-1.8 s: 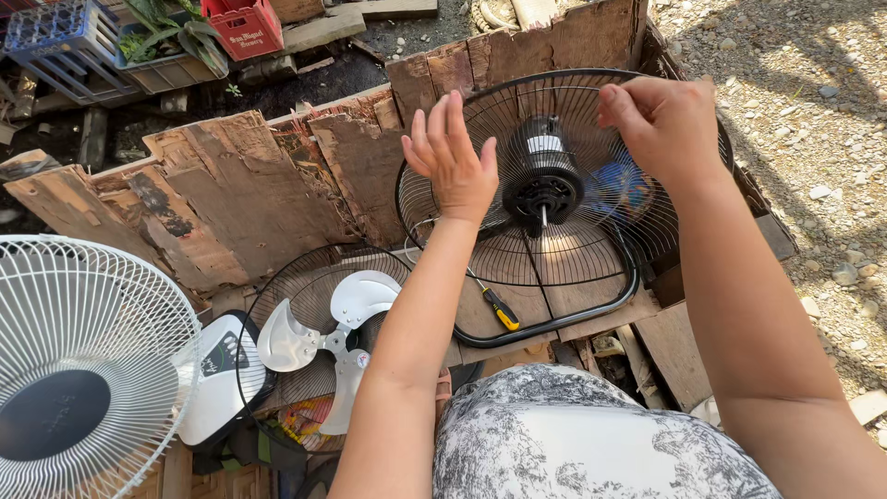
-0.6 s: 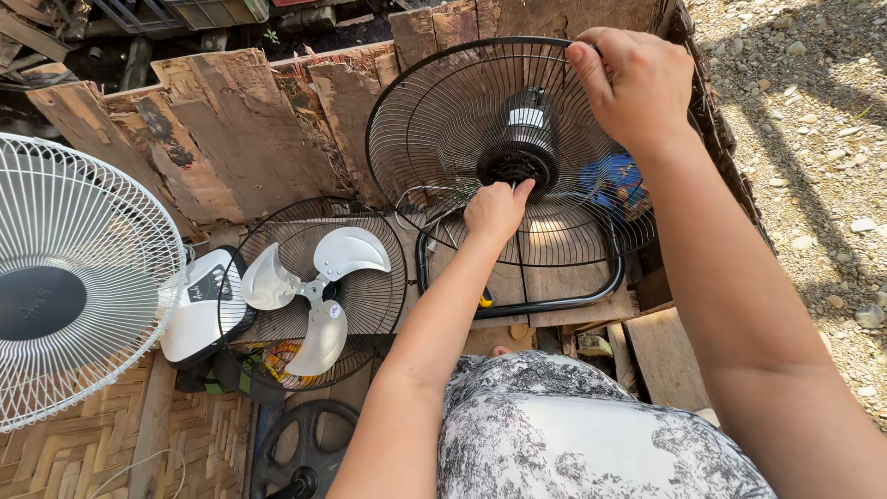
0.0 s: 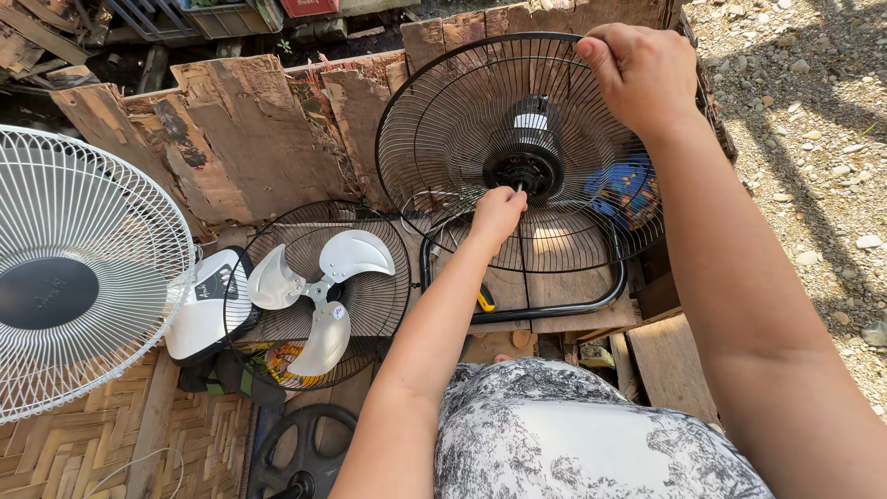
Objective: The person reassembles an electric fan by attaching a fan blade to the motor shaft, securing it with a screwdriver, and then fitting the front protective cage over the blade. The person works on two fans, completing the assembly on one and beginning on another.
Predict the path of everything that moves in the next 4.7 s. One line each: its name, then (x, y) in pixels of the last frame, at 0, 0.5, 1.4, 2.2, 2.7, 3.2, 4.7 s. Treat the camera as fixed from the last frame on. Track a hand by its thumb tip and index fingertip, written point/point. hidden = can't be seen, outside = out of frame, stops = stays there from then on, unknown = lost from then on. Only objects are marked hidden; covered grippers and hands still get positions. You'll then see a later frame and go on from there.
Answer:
silver three-blade fan propeller: (317, 291) (317, 291) (317, 291) (317, 291) (317, 291) (317, 291) (354, 302)
left hand: (521, 195)/(521, 209) (518, 189)/(524, 206) (514, 196)/(521, 205) (511, 198)/(524, 209) (431, 258)/(441, 257) (333, 311)/(339, 305) (366, 315)/(372, 309)
right hand: (586, 44)/(592, 45) (585, 50)/(592, 48) (603, 55)/(601, 29) (531, 205)/(524, 205) (453, 265)/(450, 273) (363, 300)/(364, 305) (400, 302)/(405, 288)

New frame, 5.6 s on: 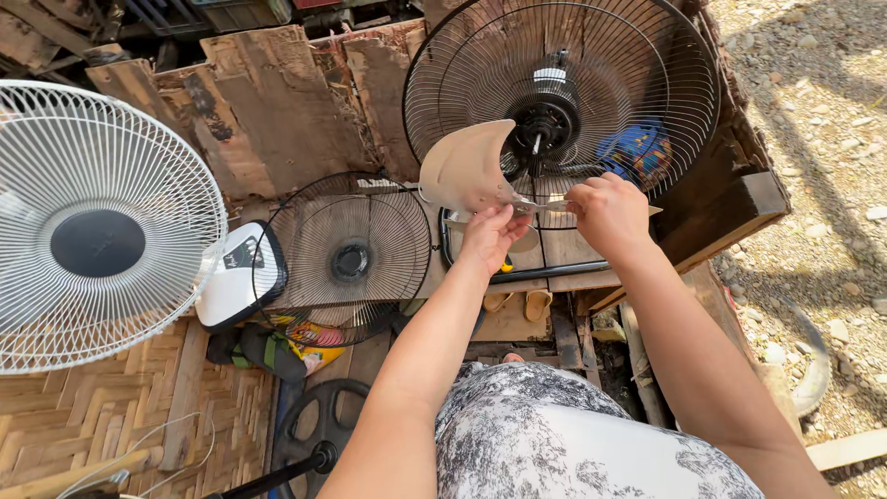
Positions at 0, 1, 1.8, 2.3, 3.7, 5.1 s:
silver three-blade fan propeller: (524, 202) (516, 220) (531, 205) (530, 183) (530, 171) (533, 176)
black floor fan with rear cage: (543, 122) (543, 122) (543, 122) (543, 122) (539, 107) (533, 107)
left hand: (507, 207)/(513, 203) (500, 216)/(500, 213) (512, 211)/(515, 210) (513, 181)/(517, 188) (516, 165)/(526, 165) (529, 181)/(531, 172)
right hand: (570, 205)/(571, 199) (549, 237)/(550, 208) (536, 219)/(534, 212) (536, 206)/(550, 193) (597, 73)/(592, 2) (598, 89)/(592, 20)

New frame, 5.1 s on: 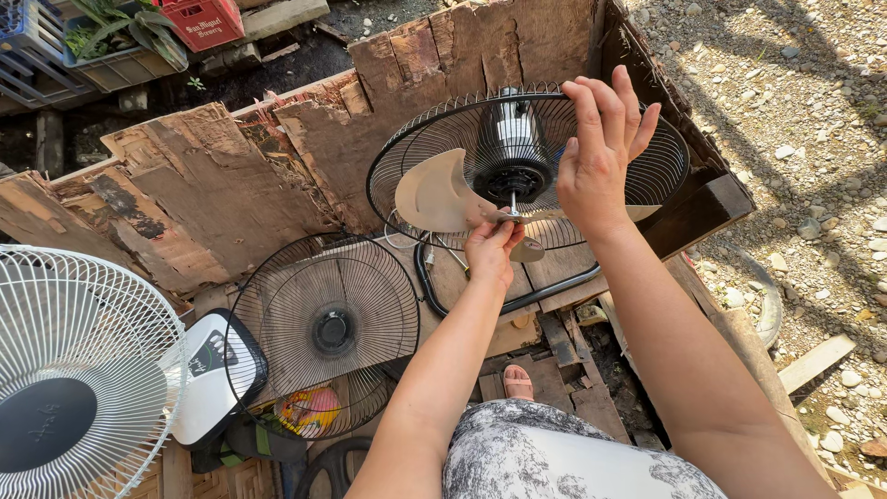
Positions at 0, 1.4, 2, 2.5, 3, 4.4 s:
left hand: (509, 222)/(509, 212) (511, 217)/(513, 213) (510, 209)/(512, 202) (508, 213)/(512, 205) (509, 212)/(513, 206) (509, 275)/(493, 257)
right hand: (581, 146)/(567, 87) (584, 142)/(570, 84) (588, 140)/(574, 82) (585, 138)/(575, 80) (585, 135)/(580, 76) (518, 303)/(491, 262)

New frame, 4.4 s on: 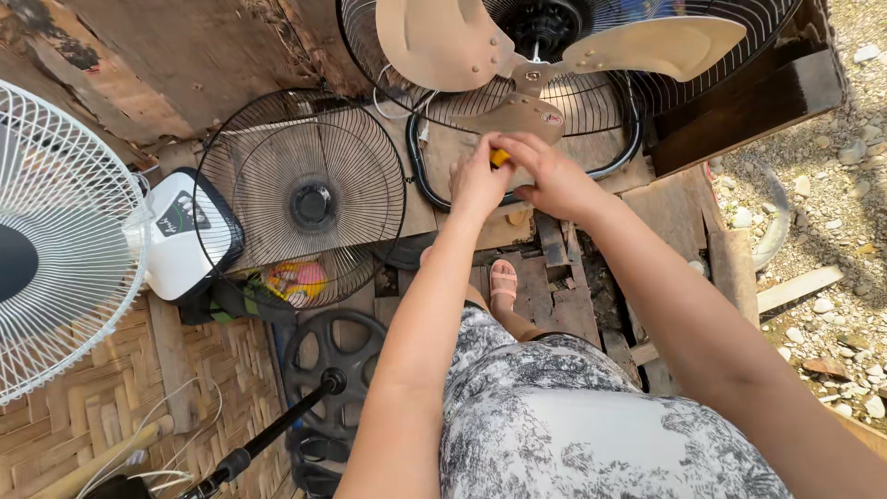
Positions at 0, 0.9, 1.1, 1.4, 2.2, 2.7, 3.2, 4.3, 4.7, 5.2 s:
yellow and black screwdriver: (499, 157) (610, 33) outside outside outside outside outside outside outside outside
left hand: (512, 163)/(497, 139) (508, 102)/(509, 97) (516, 103)/(507, 87) (527, 93)/(518, 71) (531, 82)/(531, 58) (534, 82)/(536, 66) stops
right hand: (517, 196)/(492, 141) outside outside outside outside outside outside outside outside outside

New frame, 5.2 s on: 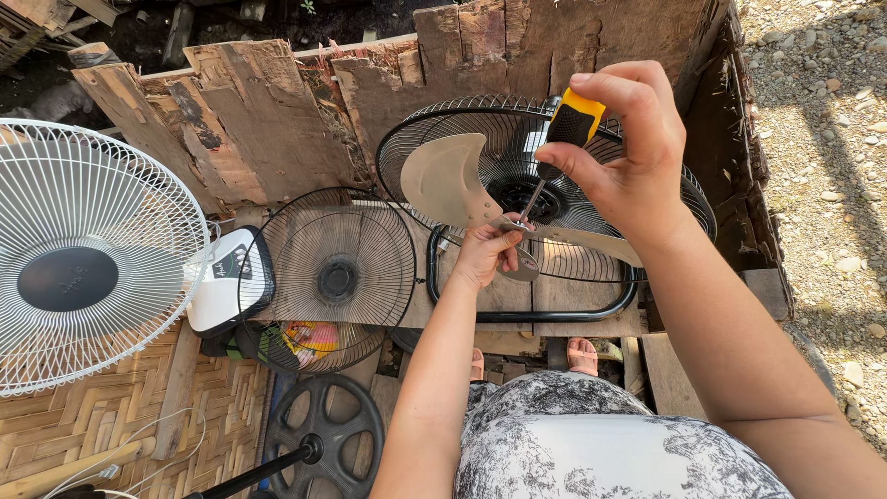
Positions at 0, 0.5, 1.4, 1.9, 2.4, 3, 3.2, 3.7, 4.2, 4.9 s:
yellow and black screwdriver: (553, 159) (554, 162) (552, 166) (548, 164) (550, 164) (547, 168) (549, 168) (547, 171) (539, 166) (534, 173)
left hand: (518, 232)/(523, 222) (518, 232)/(524, 223) (519, 232)/(522, 221) (519, 232)/(523, 222) (519, 231)/(523, 220) (517, 232)/(521, 220) (517, 232)/(521, 221) (516, 230)/(520, 216) (518, 213)/(520, 215) (524, 217)/(513, 213)
right hand: (536, 151)/(582, 89) (535, 144)/(571, 85) (539, 143)/(558, 78) (537, 143)/(556, 83) (529, 149)/(568, 84) (527, 159)/(548, 89) (553, 160)/(549, 102) (536, 151)/(543, 110) (496, 109)/(486, 101) (500, 76)/(499, 67)

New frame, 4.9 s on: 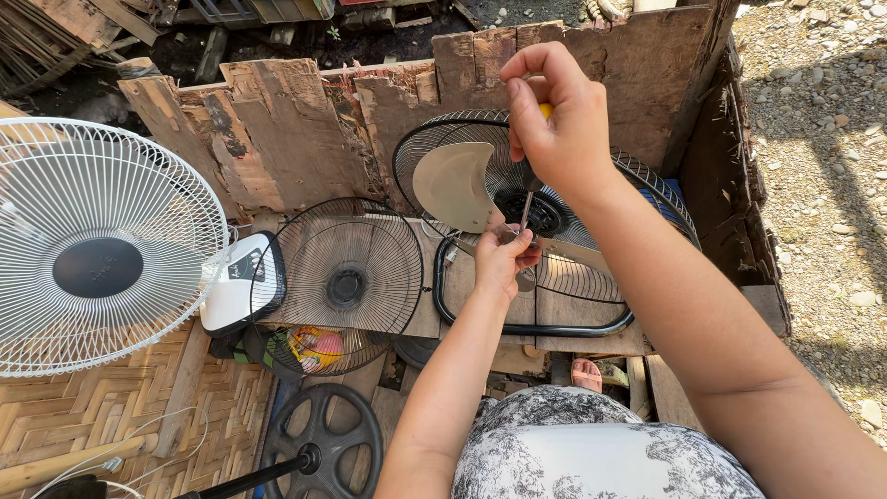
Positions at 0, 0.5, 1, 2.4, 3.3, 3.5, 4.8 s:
silver three-blade fan propeller: (518, 237) (518, 235) (518, 236) (521, 233) (514, 234) (512, 235) (488, 252)
yellow and black screwdriver: (534, 180) (535, 167) (535, 187) (603, 145) (616, 164) (573, 185) (462, 376)
left hand: (528, 229)/(518, 226) (528, 231)/(521, 226) (528, 231)/(520, 228) (517, 232)/(520, 221) (526, 234)/(521, 233) (515, 231)/(522, 229) (463, 355)/(475, 378)
right hand: (505, 92)/(504, 84) (498, 89)/(484, 83) (510, 72)/(507, 72) (626, 23)/(627, 48) (692, 41)/(690, 52) (640, 73)/(641, 57) (446, 361)/(454, 351)

